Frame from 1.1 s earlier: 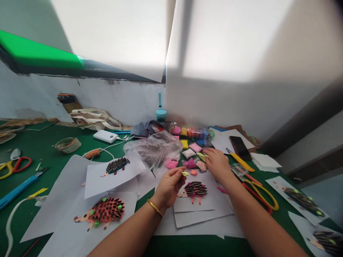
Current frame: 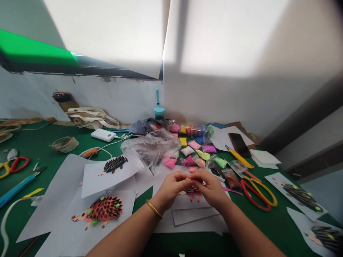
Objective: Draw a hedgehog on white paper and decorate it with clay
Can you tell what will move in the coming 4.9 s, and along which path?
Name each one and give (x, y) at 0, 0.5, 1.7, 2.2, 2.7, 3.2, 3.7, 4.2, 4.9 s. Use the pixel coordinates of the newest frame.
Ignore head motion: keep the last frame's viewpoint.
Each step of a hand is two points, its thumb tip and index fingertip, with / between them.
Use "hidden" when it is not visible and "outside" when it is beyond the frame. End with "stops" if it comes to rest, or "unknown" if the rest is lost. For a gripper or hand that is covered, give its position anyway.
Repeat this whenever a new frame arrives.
small yellow-green clay ball: hidden hidden (188, 178) (182, 172) (187, 176) hidden hidden hidden hidden
left hand: (194, 181)/(194, 181) (194, 182)/(192, 178) (192, 180)/(191, 174) (185, 172)/(184, 169) (186, 173)/(187, 183) (187, 173)/(187, 183) (185, 170)/(183, 176) (185, 177)/(188, 175) (184, 183)/(186, 184)
right hand: (192, 180)/(189, 181) (191, 182)/(189, 181) (198, 174)/(194, 169) (205, 155)/(203, 155) (188, 178)/(184, 177) (189, 176)/(185, 177) (203, 166)/(201, 167) (201, 178)/(196, 176) (190, 180)/(187, 181)

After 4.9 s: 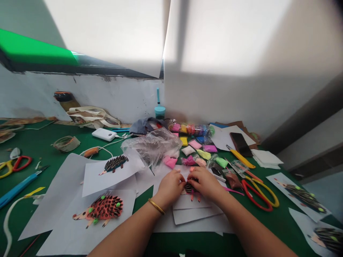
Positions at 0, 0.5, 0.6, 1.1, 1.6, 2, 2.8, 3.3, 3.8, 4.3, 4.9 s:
right hand: (190, 180)/(187, 181) (191, 180)/(187, 181) (193, 177)/(188, 177) (201, 171)/(199, 171) (202, 172)/(202, 172) (207, 167)/(206, 170) (209, 179)/(208, 177) (207, 186)/(206, 186) stops

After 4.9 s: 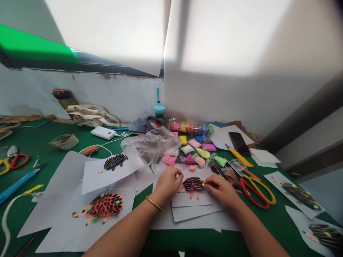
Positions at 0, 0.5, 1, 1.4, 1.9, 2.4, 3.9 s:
left hand: (181, 175)/(182, 177) (183, 175)/(183, 171) (187, 172)/(185, 165) (188, 174)/(188, 168) (188, 173)/(187, 182) (190, 176)/(188, 182) (176, 176)/(181, 170)
right hand: (205, 184)/(204, 186) (204, 185)/(204, 186) (205, 181)/(203, 183) (190, 176)/(185, 176) (189, 179)/(183, 172) (190, 179)/(186, 179) (195, 170)/(192, 169)

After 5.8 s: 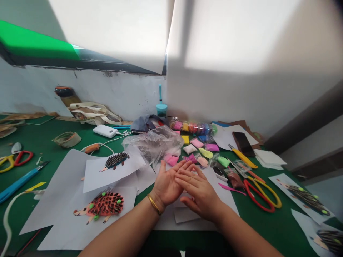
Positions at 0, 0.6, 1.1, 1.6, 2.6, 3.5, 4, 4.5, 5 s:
tiny yellow-green clay ball: hidden hidden (180, 174) (179, 176) (177, 179) hidden hidden (195, 183) (192, 185)
left hand: (166, 158)/(188, 160) (164, 158)/(188, 159) (164, 157)/(186, 159) (163, 157)/(187, 159) (164, 157)/(185, 158) (165, 158)/(186, 160) (167, 157)/(184, 159) (180, 165)/(182, 168) (181, 165)/(182, 168)
right hand: (179, 200)/(173, 180) (177, 202)/(177, 171) (185, 193)/(181, 172) (180, 200)/(175, 176) (181, 195)/(176, 177) (190, 183)/(186, 178) (200, 176)/(197, 175) (197, 181)/(197, 184) (194, 183)/(193, 185)

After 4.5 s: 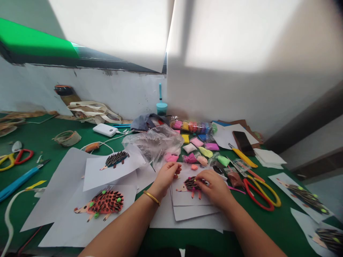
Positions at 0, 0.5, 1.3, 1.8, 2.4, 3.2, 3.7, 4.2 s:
tiny yellow-green clay ball: (195, 181) (192, 184) (192, 181) (192, 181) (192, 181) (190, 186) hidden hidden
left hand: (180, 163)/(181, 167) (181, 164)/(181, 167) (183, 168)/(182, 169) (186, 182)/(188, 182) (183, 181)/(185, 181) (187, 185)/(188, 184) stops
right hand: (197, 180)/(196, 183) (194, 182)/(192, 183) (195, 179)/(193, 181) (195, 180)/(193, 182) (195, 183)/(191, 183) (193, 185)/(190, 189) (192, 185)/(189, 189) (194, 181)/(190, 183)

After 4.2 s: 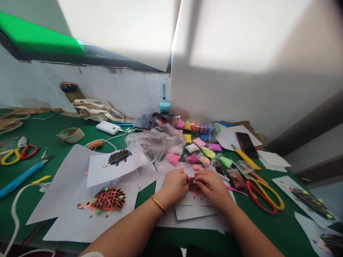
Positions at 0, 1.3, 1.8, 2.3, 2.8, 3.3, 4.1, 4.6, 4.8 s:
left hand: (187, 183)/(190, 185) (188, 183)/(190, 184) (186, 182)/(188, 182) (186, 182)/(195, 182) (177, 170)/(183, 168) (179, 170)/(183, 169) (199, 178)/(198, 188) (201, 183)/(197, 189) (199, 182)/(197, 186)
right hand: (197, 181)/(193, 182) (193, 183)/(191, 184) (213, 169)/(209, 170) (211, 170)/(206, 170) (211, 170)/(206, 170) (210, 171)/(205, 170) (198, 182)/(196, 182) (196, 185)/(196, 185) (196, 185)/(195, 180)

